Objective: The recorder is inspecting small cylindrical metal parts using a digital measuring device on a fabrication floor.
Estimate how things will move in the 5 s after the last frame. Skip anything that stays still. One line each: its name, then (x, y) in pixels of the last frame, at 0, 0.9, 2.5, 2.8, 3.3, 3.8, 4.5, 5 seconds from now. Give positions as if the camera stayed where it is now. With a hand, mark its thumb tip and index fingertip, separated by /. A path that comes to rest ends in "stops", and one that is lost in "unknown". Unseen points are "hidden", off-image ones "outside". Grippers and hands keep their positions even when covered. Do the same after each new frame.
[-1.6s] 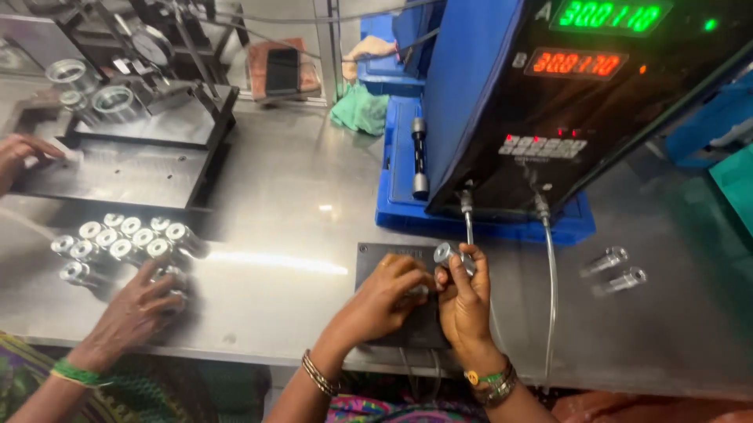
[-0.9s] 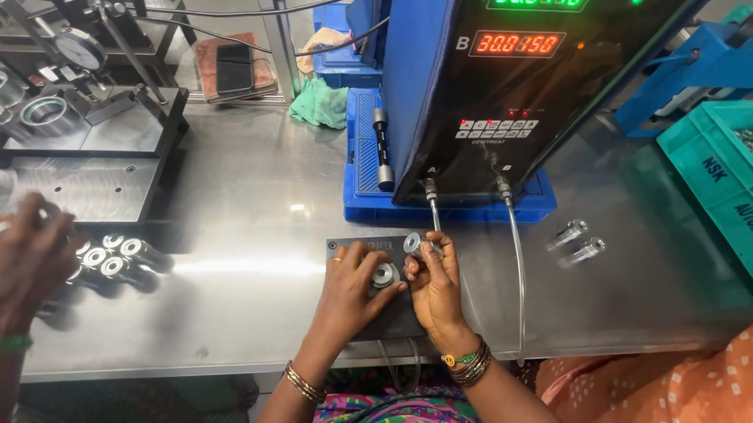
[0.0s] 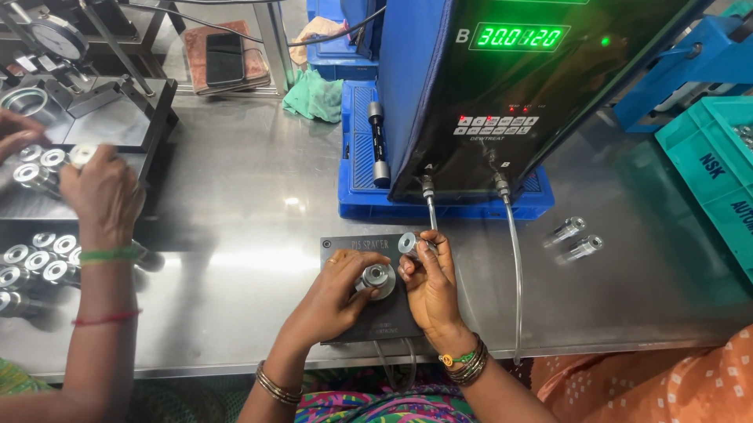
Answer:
small cylindrical metal part: (374, 277) (380, 273) (156, 285) stops
small cylindrical metal part: (412, 246) (411, 245) (361, 265) (380, 273) (377, 270) (365, 264) (165, 277) (165, 277)
small cylindrical metal part: hidden hidden (591, 227) (596, 237) (558, 269) (465, 262) (346, 280) (354, 267)
small cylindrical metal part: hidden hidden (598, 250) (574, 258) (533, 272) (489, 287) hidden hidden
left hand: (373, 294)/(384, 259) (393, 289)/(394, 262) (392, 274)/(379, 252) (386, 286)/(393, 265) (392, 285)/(387, 255) (395, 262)/(368, 250) (239, 255)/(224, 245) (375, 255)/(364, 243)

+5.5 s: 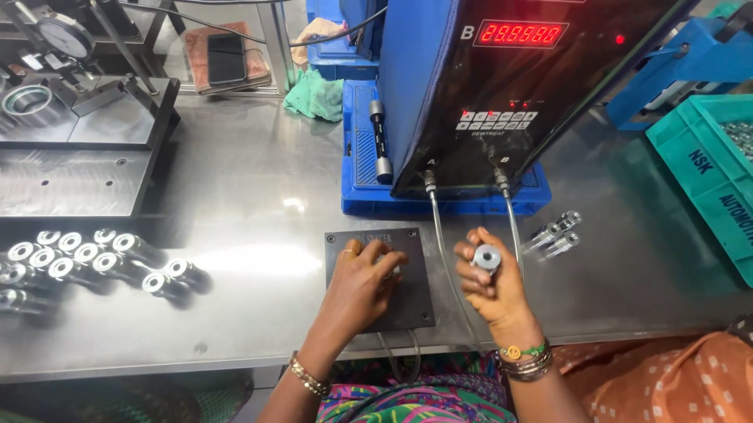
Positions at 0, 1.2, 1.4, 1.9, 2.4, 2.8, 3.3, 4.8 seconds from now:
small cylindrical metal part: (392, 270) (360, 233) (284, 234) (190, 269) stops
small cylindrical metal part: (486, 260) (417, 257) (377, 263) (364, 275) (390, 266) (397, 262) (397, 273) (213, 264)
small cylindrical metal part: (562, 223) (562, 223) (562, 223) (562, 223) (562, 223) (561, 235) (562, 265) (365, 274)
small cylindrical metal part: (560, 244) (560, 244) (560, 244) (560, 244) (560, 244) (556, 264) (553, 284) hidden
left hand: (398, 277)/(402, 260) (391, 231)/(361, 223) (312, 229)/(286, 230) (301, 241)/(283, 232) (408, 274)/(387, 252) (394, 289)/(404, 271) (402, 287)/(409, 264) (361, 246)/(346, 231)
right hand: (484, 231)/(478, 243) (405, 271)/(411, 243) (373, 278)/(374, 245) (368, 293)/(361, 253) (468, 240)/(473, 220) (542, 248)/(566, 214) (549, 264)/(563, 248) (381, 308)/(362, 250)

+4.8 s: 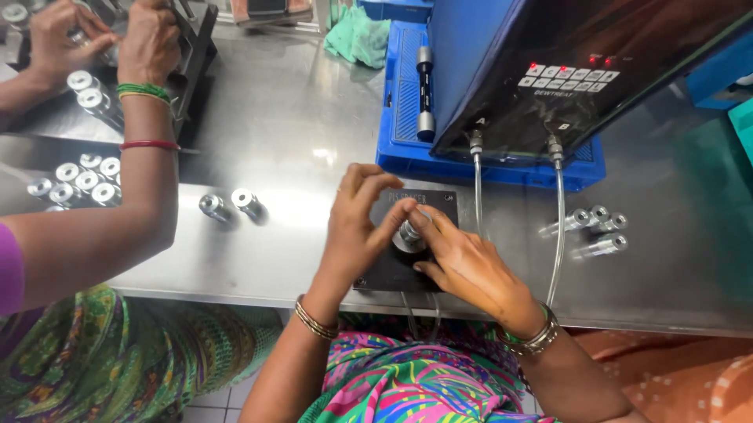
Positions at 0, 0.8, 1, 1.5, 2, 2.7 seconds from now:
small cylindrical metal part: (411, 231) (434, 239) (429, 230) (429, 231) (360, 211) (272, 186)
small cylindrical metal part: hidden (516, 248) (504, 251) (492, 231) (419, 219) (425, 227)
left hand: (410, 201)/(395, 183) (421, 252)/(443, 236) (441, 244)/(433, 219) (441, 242)/(422, 222) (315, 190)/(297, 186) (445, 229)/(422, 215)
right hand: (418, 269)/(407, 206) (517, 217)/(505, 224) (511, 224)/(501, 223) (470, 241)/(483, 214) (404, 229)/(408, 202) (459, 236)/(471, 201)

